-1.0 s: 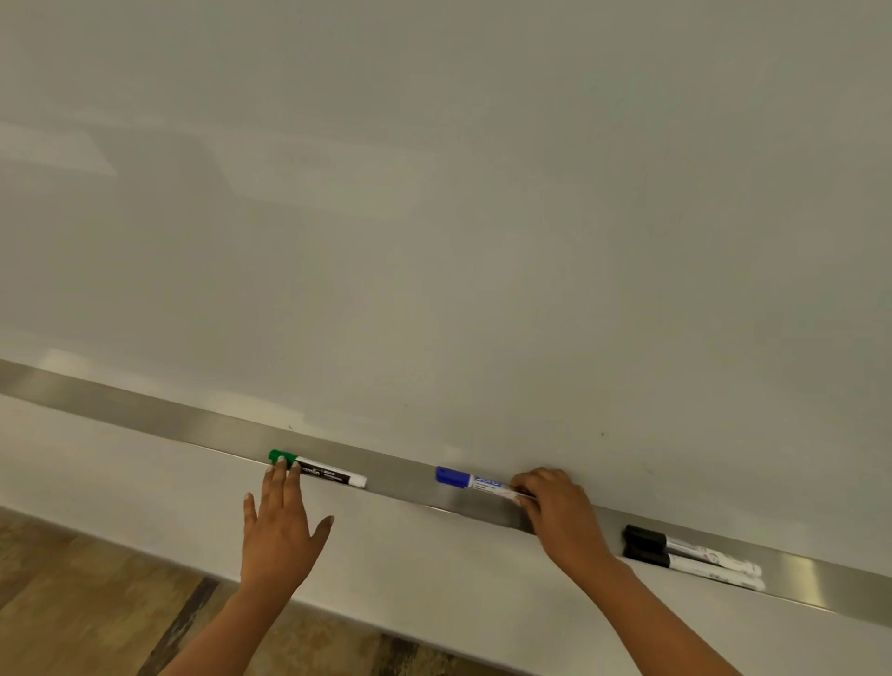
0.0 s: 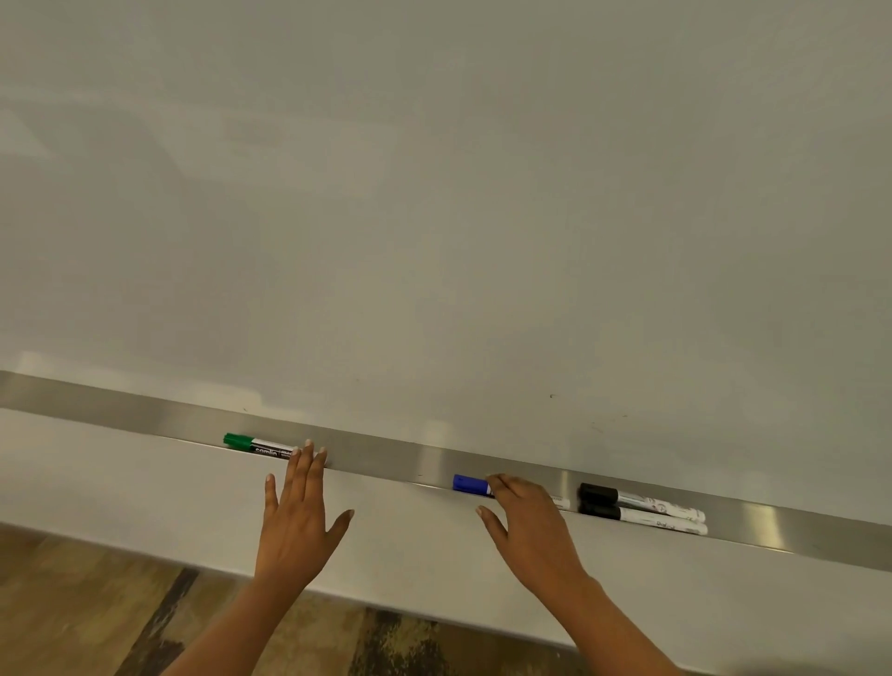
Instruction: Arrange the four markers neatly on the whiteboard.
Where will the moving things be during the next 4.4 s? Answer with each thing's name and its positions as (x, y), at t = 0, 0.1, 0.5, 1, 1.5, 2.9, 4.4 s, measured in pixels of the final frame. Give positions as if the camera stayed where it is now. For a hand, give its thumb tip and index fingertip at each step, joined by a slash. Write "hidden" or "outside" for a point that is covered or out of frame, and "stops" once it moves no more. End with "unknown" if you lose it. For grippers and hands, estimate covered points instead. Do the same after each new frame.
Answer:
green-capped marker: (273, 449) (273, 449) (273, 449) (273, 449) (274, 450) (511, 473) (525, 485)
left hand: (352, 489)/(318, 464) (353, 489)/(319, 464) (354, 492)/(319, 464) (341, 505)/(311, 447) (286, 507)/(244, 449) (421, 494)/(391, 479) (413, 496)/(389, 478)
right hand: (485, 486)/(483, 493) (489, 483)/(487, 496) (497, 490)/(498, 486) (420, 477)/(431, 456) (306, 465)/(303, 441) (545, 473)/(532, 470) (500, 486)/(503, 493)

